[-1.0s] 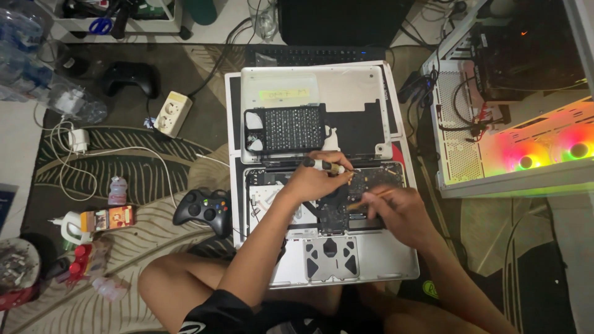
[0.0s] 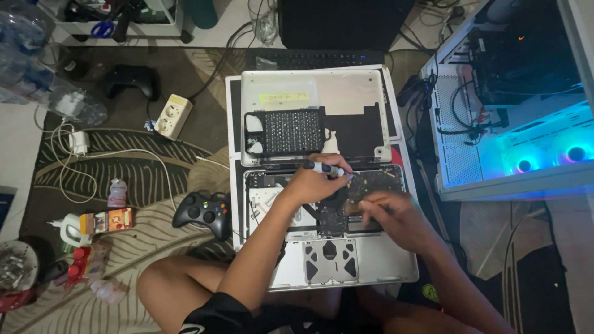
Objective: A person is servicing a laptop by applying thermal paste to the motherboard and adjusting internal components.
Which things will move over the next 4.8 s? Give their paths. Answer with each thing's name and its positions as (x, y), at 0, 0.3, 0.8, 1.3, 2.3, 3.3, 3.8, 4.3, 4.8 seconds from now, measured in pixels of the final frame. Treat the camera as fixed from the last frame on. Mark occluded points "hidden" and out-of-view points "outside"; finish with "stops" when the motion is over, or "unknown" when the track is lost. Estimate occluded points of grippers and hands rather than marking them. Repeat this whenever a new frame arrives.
small wooden-handled brush: (368, 203) (368, 207) (367, 201) (370, 195) (369, 204) (371, 189) (373, 207) (370, 198) (372, 190)

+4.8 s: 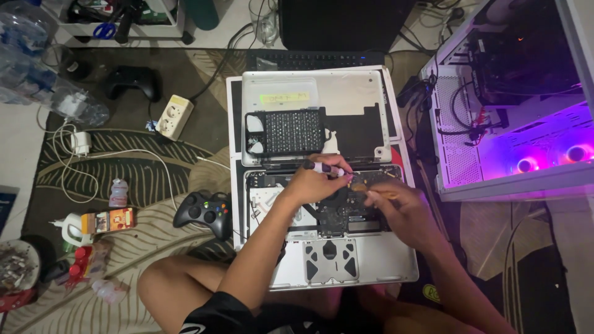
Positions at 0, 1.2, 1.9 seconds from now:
small wooden-handled brush: (372, 191) (368, 205) (370, 194)

